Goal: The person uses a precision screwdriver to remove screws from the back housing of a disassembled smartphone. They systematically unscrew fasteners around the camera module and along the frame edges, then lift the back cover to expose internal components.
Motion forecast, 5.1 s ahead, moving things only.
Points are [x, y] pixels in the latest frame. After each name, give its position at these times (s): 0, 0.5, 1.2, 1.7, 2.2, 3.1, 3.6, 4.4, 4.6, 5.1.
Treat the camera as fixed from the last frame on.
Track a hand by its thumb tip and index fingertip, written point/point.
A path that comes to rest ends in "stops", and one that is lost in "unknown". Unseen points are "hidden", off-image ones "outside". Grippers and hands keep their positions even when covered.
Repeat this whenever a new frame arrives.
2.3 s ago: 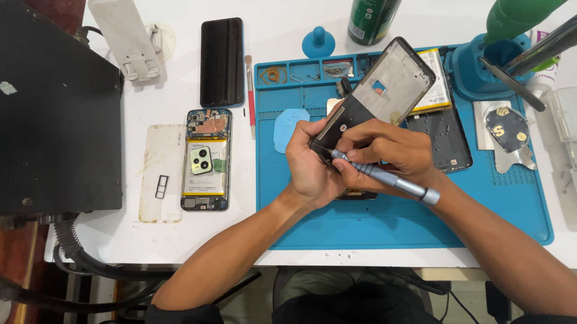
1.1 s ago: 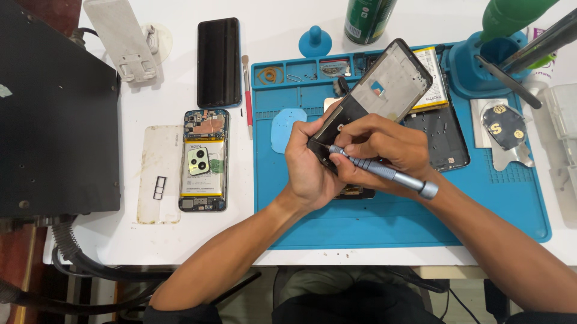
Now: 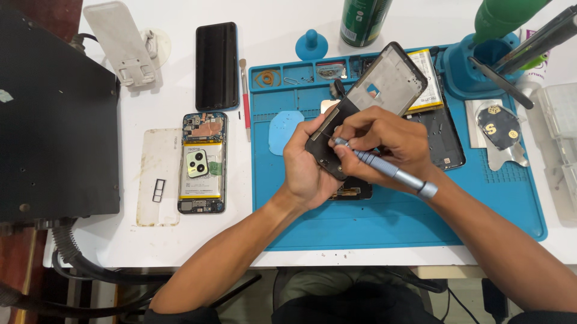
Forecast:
black and silver phone frame: [367, 110] [373, 106] [374, 108] [372, 106] [370, 106] [374, 113] stops
blue precision screwdriver: [382, 166] [391, 159] [403, 153] [407, 146] [385, 160] [416, 148] [427, 144] [423, 149] [419, 148] [416, 147]
left hand: [316, 118]/[339, 129] [318, 117]/[343, 120] [323, 116]/[347, 123] [322, 114]/[356, 117] [317, 112]/[333, 127] [324, 117]/[364, 116] [327, 121]/[369, 115] [327, 121]/[366, 121] [327, 119]/[364, 121] [328, 116]/[364, 117]
right hand: [338, 149]/[362, 146] [346, 144]/[372, 140] [358, 129]/[383, 130] [364, 117]/[388, 122] [343, 140]/[364, 139] [372, 121]/[396, 123] [380, 111]/[403, 117] [374, 124]/[396, 124] [371, 122]/[395, 123] [371, 116]/[396, 120]

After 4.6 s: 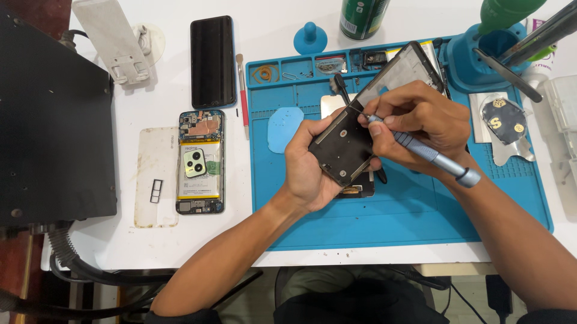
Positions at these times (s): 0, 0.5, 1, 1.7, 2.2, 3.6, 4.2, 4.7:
black and silver phone frame: [375, 113] [374, 113] [374, 112] [373, 113] [374, 111] [365, 130] stops
blue precision screwdriver: [418, 147] [415, 146] [423, 139] [412, 146] [428, 132] [407, 153] [403, 152] [401, 152]
left hand: [324, 118]/[362, 119] [326, 115]/[362, 116] [326, 114]/[366, 110] [325, 115]/[364, 110] [328, 115]/[369, 110] [347, 127]/[361, 98] stops
right hand: [369, 121]/[394, 122] [369, 114]/[394, 119] [377, 102]/[399, 111] [364, 119]/[388, 122] [387, 97]/[404, 108] [362, 135]/[379, 130] [358, 133]/[376, 130] [355, 134]/[374, 131]

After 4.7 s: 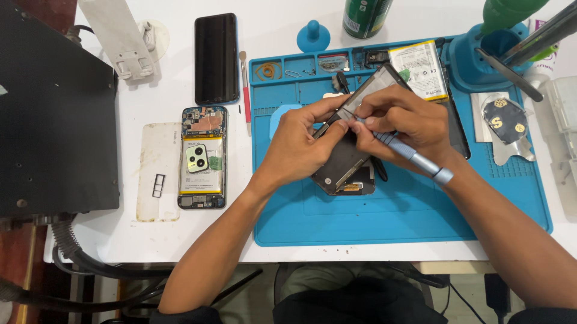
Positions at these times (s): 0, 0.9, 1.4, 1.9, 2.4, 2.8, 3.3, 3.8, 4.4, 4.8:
black and silver phone frame: [362, 129] [362, 125] [363, 129] [363, 128] [365, 126] [365, 125] [364, 125] [367, 123] [370, 125] [373, 123]
blue precision screwdriver: [400, 148] [419, 128] [422, 136] [424, 134] [446, 114] [451, 108] [415, 140] [410, 146] [403, 157] [402, 158]
left hand: [349, 122]/[357, 96] [346, 121]/[355, 94] [348, 124]/[356, 96] [348, 122]/[355, 96] [347, 123]/[354, 94] [348, 123]/[353, 95] [347, 124]/[354, 94] [350, 118]/[358, 88] [349, 136]/[355, 96] [350, 141]/[362, 92]
right hand: [355, 129]/[374, 126] [367, 105]/[392, 109] [371, 105]/[398, 109] [377, 99]/[397, 105] [396, 82]/[417, 92] [405, 70]/[425, 82] [366, 108]/[394, 112] [357, 118]/[379, 119] [356, 128]/[375, 127] [354, 135]/[372, 133]

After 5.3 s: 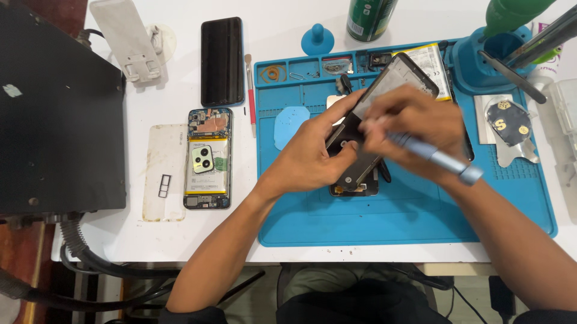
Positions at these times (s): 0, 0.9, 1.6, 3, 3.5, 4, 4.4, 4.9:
blue precision screwdriver: [424, 150] [430, 140] [415, 154] [459, 109] [450, 128] [443, 131] [448, 139] [432, 152]
left hand: [355, 148]/[367, 88] [349, 167]/[364, 87] [354, 165]/[367, 80] [343, 167]/[368, 92] [345, 167]/[367, 95] [348, 163]/[368, 85] [353, 166]/[375, 84] [361, 161]/[377, 92]
right hand: [361, 130]/[382, 129] [365, 123]/[384, 125] [350, 149]/[367, 147] [400, 80]/[415, 87] [388, 94]/[405, 102] [383, 103]/[398, 112] [376, 111]/[396, 122] [372, 124]/[384, 128]

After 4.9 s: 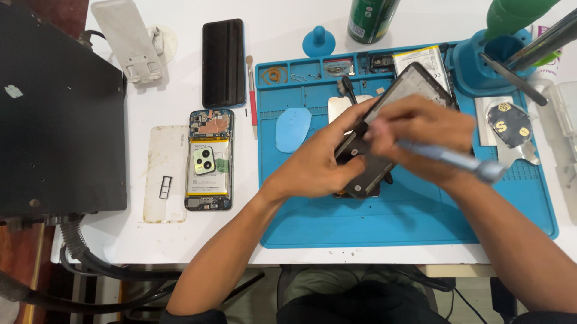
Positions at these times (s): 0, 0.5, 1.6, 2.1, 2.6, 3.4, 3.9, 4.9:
black and silver phone frame: [391, 129] [390, 135] [375, 131] [369, 137] [370, 139] [376, 144] stops
blue precision screwdriver: [437, 154] [491, 117] [451, 127] [445, 126] [444, 135] [453, 134] [450, 133] [448, 135]
left hand: [365, 163]/[381, 93] [370, 163]/[392, 98] [370, 137]/[370, 85] [361, 139]/[367, 92] [362, 143]/[369, 94] [366, 147]/[375, 97] [368, 147]/[372, 95] [368, 149]/[371, 95]
right hand: [376, 125]/[388, 129] [416, 81]/[428, 93] [400, 102]/[427, 97] [402, 102]/[427, 103] [398, 110]/[426, 112] [405, 107]/[435, 111] [404, 103]/[434, 108] [409, 104]/[433, 111]

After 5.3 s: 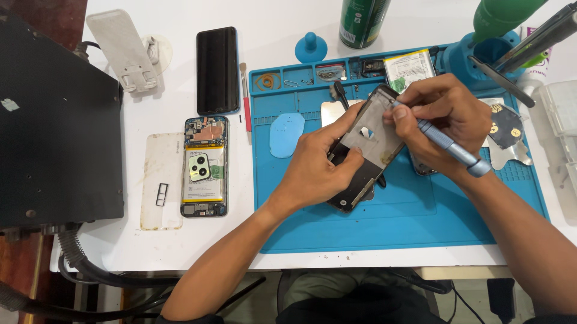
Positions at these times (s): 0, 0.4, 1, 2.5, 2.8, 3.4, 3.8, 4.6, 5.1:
black and silver phone frame: [364, 148] [365, 148] [366, 151] [366, 148] [366, 147] [373, 142] [376, 144] stops
blue precision screwdriver: [436, 136] [438, 137] [439, 141] [433, 146] [437, 137] [436, 143] [436, 143] [413, 166] [405, 153]
left hand: [358, 152]/[359, 101] [360, 154]/[362, 104] [360, 153]/[362, 103] [360, 154]/[361, 102] [361, 152]/[362, 99] [369, 149]/[365, 104] [372, 152]/[366, 106] [371, 151]/[348, 97] [370, 147]/[361, 89]
right hand: [399, 106]/[420, 112] [401, 103]/[423, 112] [396, 110]/[418, 117] [391, 116]/[414, 122] [400, 105]/[421, 115] [405, 94]/[423, 112] [402, 92]/[420, 111] [360, 142]/[389, 133] [354, 131]/[383, 130]

